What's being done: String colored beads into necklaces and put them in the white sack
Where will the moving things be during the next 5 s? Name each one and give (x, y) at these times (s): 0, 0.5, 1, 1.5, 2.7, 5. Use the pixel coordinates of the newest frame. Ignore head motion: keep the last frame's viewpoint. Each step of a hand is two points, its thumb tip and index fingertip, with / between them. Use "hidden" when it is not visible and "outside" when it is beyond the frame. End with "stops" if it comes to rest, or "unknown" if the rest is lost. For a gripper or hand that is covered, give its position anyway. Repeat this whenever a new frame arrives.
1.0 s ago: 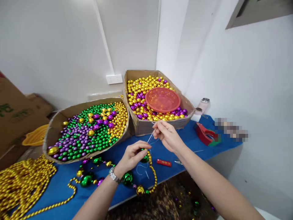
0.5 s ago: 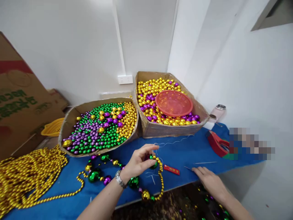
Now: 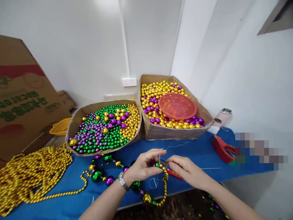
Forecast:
pink thread snips: (168, 163) (184, 160) (189, 166) stops
red lighter: (174, 174) (174, 174) (174, 167) (170, 159) (169, 159) (183, 174)
left hand: (163, 172)/(165, 153) (157, 166)/(157, 145) (158, 168)/(157, 143) (163, 176)/(163, 148) (164, 176)/(164, 147) (156, 179)/(162, 171)
right hand: (168, 162)/(167, 168) (184, 160)/(182, 160) (176, 169)/(172, 166) (164, 158)/(169, 163) (165, 160)/(168, 161) outside

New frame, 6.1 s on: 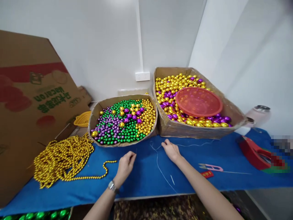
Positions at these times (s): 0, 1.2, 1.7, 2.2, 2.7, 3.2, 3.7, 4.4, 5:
long gold bead strand: (64, 159) (59, 161) stops
white thread: (179, 145) (198, 153) (180, 152) (177, 154) (175, 157) (175, 159) (175, 158) (158, 175) (156, 173)
left hand: (135, 155)/(136, 157) (144, 169)/(150, 168) (151, 181)/(158, 184) (144, 157)/(144, 161) (142, 157)/(143, 159) (138, 157)/(138, 156) (141, 160)/(140, 162) (143, 165)/(133, 147) (141, 161)/(143, 163)
right hand: (161, 147)/(162, 144) (211, 162)/(205, 159) (148, 160)/(150, 167) (153, 158)/(154, 161) (148, 163)/(147, 166) (147, 164)/(150, 168) (149, 164)/(148, 167) (155, 163)/(149, 155) (151, 157)/(149, 162)

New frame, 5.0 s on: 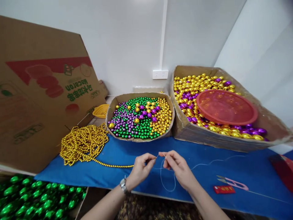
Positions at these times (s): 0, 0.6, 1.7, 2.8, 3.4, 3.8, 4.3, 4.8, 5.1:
long gold bead strand: (84, 144) (80, 145) (83, 145) (85, 145) (90, 143) (86, 144) (87, 143) (87, 144) (85, 143)
short gold bead strand: hidden hidden hidden hidden hidden hidden hidden (169, 152) (185, 155)
white thread: (172, 174) (170, 177) (190, 169) (171, 176) (176, 170) (176, 170) (176, 170) (176, 170) (187, 164)
left hand: (155, 159)/(156, 161) (157, 160)/(156, 164) (158, 161)/(161, 165) (146, 169)/(148, 170) (128, 177)/(129, 178) (124, 177)/(125, 178) (125, 173)/(126, 174) (144, 162)/(143, 164) (129, 156)/(128, 159)
right hand: (167, 157)/(164, 161) (161, 165)/(159, 166) (162, 162)/(158, 162) (179, 165)/(175, 167) (188, 182)/(188, 187) (187, 185)/(188, 187) (189, 177)/(189, 178) (145, 166)/(144, 162) (201, 157)/(202, 155)

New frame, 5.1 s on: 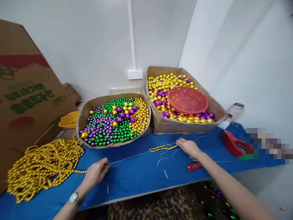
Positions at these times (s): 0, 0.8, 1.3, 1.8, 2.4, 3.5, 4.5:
pink thread snips: (193, 159) (193, 156) (159, 156) (174, 156) outside (241, 204) (210, 166)
long beading needle: (222, 161) (222, 161) (222, 161) (222, 161) (222, 161) (222, 161) (228, 160)
long gold bead strand: (45, 165) (49, 164) (43, 167) (87, 158) stops
short gold bead strand: (165, 147) (200, 138) stops
white thread: (166, 155) (193, 145) (193, 145) (193, 145) (209, 181) (209, 169) (185, 151)
left hand: (110, 164)/(109, 167) (116, 159)/(117, 161) (115, 158)/(116, 159) (133, 155)/(134, 152) (206, 187)/(212, 189) (219, 189)/(219, 191) (185, 146)/(185, 147)
right hand: (176, 145)/(177, 144) (196, 156)/(189, 155) (156, 154)/(158, 155) (176, 155)/(175, 154) outside (238, 204)/(231, 202) (215, 163)/(215, 159)

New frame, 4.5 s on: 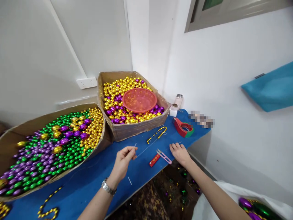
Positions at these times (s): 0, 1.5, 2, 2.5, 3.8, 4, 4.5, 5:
long beading needle: (179, 144) (145, 163) (145, 163) (146, 165) (145, 164) (145, 163) (141, 164) (138, 165)
white thread: (143, 152) (149, 156) (149, 156) stops
left hand: (135, 149)/(137, 149) (139, 163)/(143, 162) (139, 163)/(143, 162) (140, 163)/(143, 162) (140, 161)/(143, 159) (138, 160)/(141, 159) (135, 161)/(139, 163) (133, 163)/(136, 162)
right hand: (171, 150)/(170, 146) (151, 168)/(148, 167) (151, 168)/(148, 167) (151, 169)/(148, 167) (153, 168)/(149, 165) (153, 167)/(148, 164) (147, 168)/(143, 162) (144, 170)/(138, 161)

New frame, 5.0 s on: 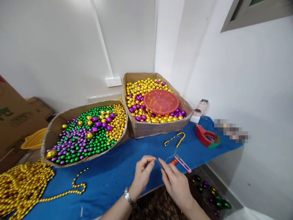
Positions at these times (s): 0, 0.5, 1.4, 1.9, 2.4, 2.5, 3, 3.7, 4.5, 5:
long beading needle: (159, 164) (157, 163) (181, 134) (163, 111) (171, 139) (170, 136) (148, 93) (135, 98) (129, 147) (126, 147)
short gold bead strand: (177, 136) (177, 136) (177, 136) (177, 136) (177, 136) (177, 136) (159, 139) (152, 146) stops
white thread: (169, 157) (169, 158) (154, 143) (156, 140) (141, 155) (142, 155) (143, 128) (127, 132) (131, 154) (130, 154)
left hand: (155, 160)/(157, 161) (155, 161)/(157, 161) (133, 155)/(133, 156) (147, 159)/(149, 159) (130, 173)/(132, 177) (131, 176)/(132, 180) (140, 150)/(144, 151) (132, 158)/(134, 155) (109, 146)/(110, 145) (110, 143)/(114, 141)
right hand: (164, 170)/(159, 160) (164, 172)/(157, 161) (185, 134)/(178, 130) (160, 111)/(159, 108) (151, 137)/(149, 136) (151, 136)/(149, 135) (148, 93)/(141, 89) (133, 97)/(136, 102) (139, 153)/(135, 151) (135, 154)/(132, 152)

